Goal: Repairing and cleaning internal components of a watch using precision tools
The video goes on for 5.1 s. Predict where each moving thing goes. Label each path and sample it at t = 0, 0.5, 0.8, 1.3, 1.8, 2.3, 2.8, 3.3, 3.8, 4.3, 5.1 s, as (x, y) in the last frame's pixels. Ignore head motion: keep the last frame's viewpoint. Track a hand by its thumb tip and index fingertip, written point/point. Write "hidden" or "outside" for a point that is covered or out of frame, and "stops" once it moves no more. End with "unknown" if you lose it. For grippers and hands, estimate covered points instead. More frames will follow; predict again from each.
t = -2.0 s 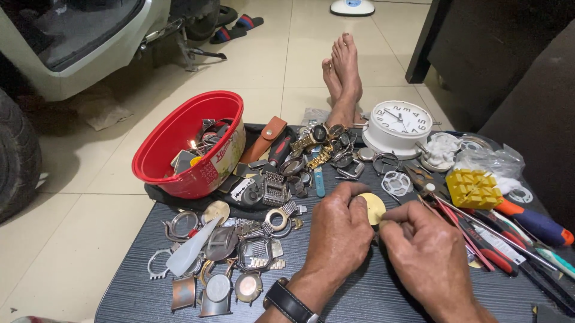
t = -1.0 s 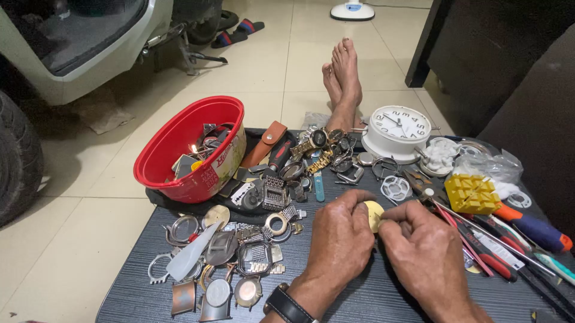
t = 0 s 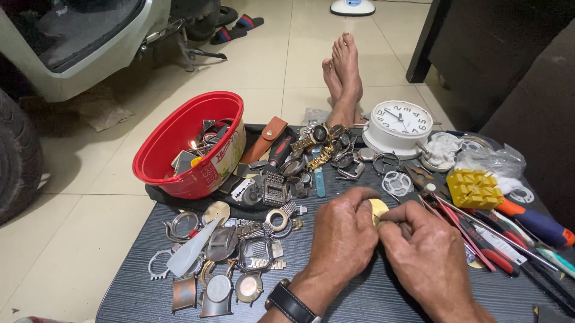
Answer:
left hand: (366, 207)/(377, 200) (363, 205)/(373, 198) (362, 208)/(375, 186) (365, 207)/(371, 197) stops

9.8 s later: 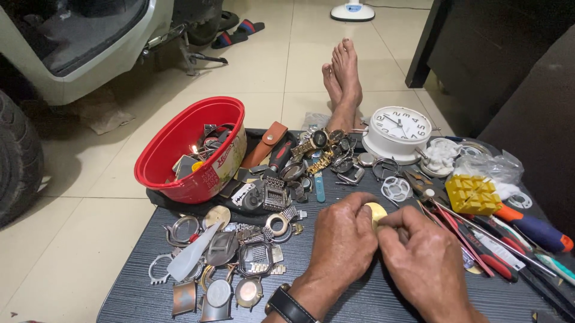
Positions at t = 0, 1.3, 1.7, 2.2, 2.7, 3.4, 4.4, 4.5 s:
right hand: (388, 235)/(385, 234) (389, 235)/(385, 232) (390, 227)/(385, 226) (387, 231)/(385, 232) (392, 222)/(389, 223) (391, 232)/(386, 231) (390, 240)/(389, 233) (390, 232)/(388, 231)

